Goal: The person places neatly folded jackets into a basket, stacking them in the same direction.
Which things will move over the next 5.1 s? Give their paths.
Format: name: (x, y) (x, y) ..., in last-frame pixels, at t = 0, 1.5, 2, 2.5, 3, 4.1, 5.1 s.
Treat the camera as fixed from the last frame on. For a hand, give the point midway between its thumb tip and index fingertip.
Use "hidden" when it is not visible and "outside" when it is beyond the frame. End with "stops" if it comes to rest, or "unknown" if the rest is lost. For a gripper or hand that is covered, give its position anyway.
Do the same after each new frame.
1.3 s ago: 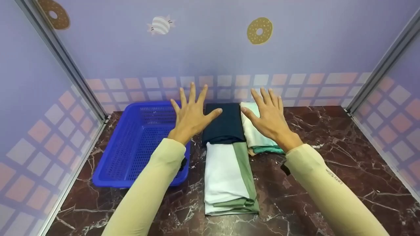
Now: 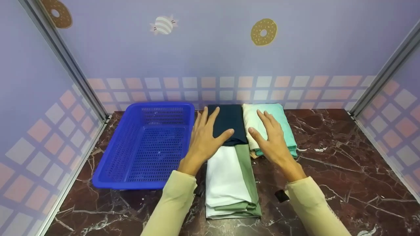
folded white and green jacket: (230, 181) (230, 181) (230, 181) (230, 181) (234, 182) (239, 176) (240, 165)
left hand: (223, 116) (222, 136) (216, 143) (212, 150) (214, 158) (221, 157) (219, 146)
right hand: (252, 117) (253, 137) (251, 143) (245, 155) (241, 159) (243, 154) (250, 146)

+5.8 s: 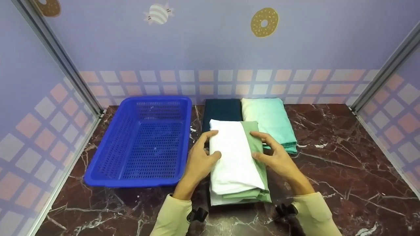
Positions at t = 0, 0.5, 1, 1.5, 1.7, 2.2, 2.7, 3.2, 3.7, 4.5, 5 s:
folded white and green jacket: (238, 161) (231, 149) (215, 139) (195, 134) (188, 132) (171, 127) (157, 127) (154, 131) (152, 136) (148, 141) (148, 144)
left hand: (216, 139) (210, 127) (193, 116) (174, 110) (167, 108) (151, 102) (139, 103) (137, 108) (136, 114) (134, 122) (134, 125)
right hand: (250, 140) (244, 129) (229, 119) (211, 114) (204, 112) (188, 107) (177, 110) (174, 115) (170, 120) (165, 127) (163, 129)

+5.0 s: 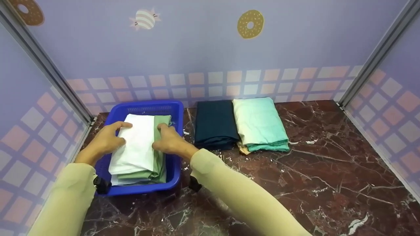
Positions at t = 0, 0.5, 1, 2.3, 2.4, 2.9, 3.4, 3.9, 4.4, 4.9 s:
left hand: (125, 131) (125, 132) (131, 131) (148, 117) (153, 116) (173, 113) (197, 119) (205, 118) (210, 121) (208, 128)
right hand: (155, 134) (154, 137) (153, 136) (181, 121) (185, 121) (207, 119) (221, 119) (224, 119) (228, 121) (226, 126)

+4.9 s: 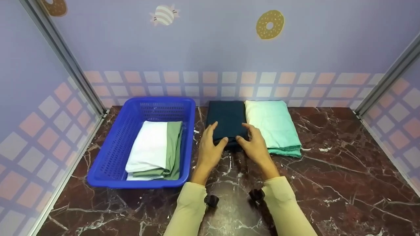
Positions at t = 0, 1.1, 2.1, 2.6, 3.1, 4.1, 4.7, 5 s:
folded dark teal jacket: (227, 123) (223, 129) (221, 134) (220, 140) (223, 143) (239, 143) (247, 141) (250, 140)
left hand: (219, 127) (209, 132) (206, 133) (204, 134) (207, 134) (218, 130) (226, 131) (228, 130)
right hand: (238, 127) (234, 132) (236, 133) (236, 134) (233, 134) (247, 126) (255, 125) (259, 124)

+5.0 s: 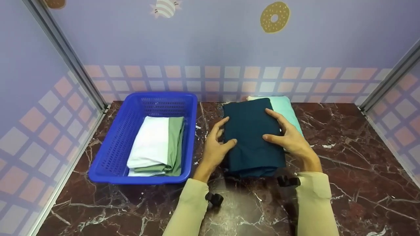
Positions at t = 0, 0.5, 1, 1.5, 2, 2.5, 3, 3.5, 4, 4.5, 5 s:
folded dark teal jacket: (253, 136) (256, 134) (254, 133) (247, 132) (241, 132) (234, 133) (228, 133) (219, 133) (204, 129) (187, 128) (172, 130)
left hand: (230, 126) (229, 122) (227, 118) (220, 115) (215, 116) (209, 116) (204, 117) (195, 115) (179, 112) (162, 111) (145, 113)
right hand: (262, 120) (268, 118) (267, 117) (259, 115) (256, 114) (251, 115) (245, 117) (237, 116) (222, 113) (205, 112) (190, 114)

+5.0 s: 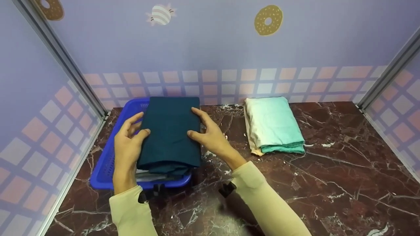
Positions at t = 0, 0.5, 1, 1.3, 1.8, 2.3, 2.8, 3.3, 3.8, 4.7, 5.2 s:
folded dark teal jacket: (171, 134) (159, 135) (152, 140) (151, 142) (151, 147) stops
left hand: (144, 118) (132, 120) (127, 125) (128, 126) (127, 126) (144, 120) (165, 118) (187, 119) (212, 116) (239, 112) (248, 120)
right hand: (188, 118) (176, 118) (169, 121) (168, 124) (167, 129) (176, 128) (204, 124) (227, 120) (245, 113) (271, 108) (290, 113)

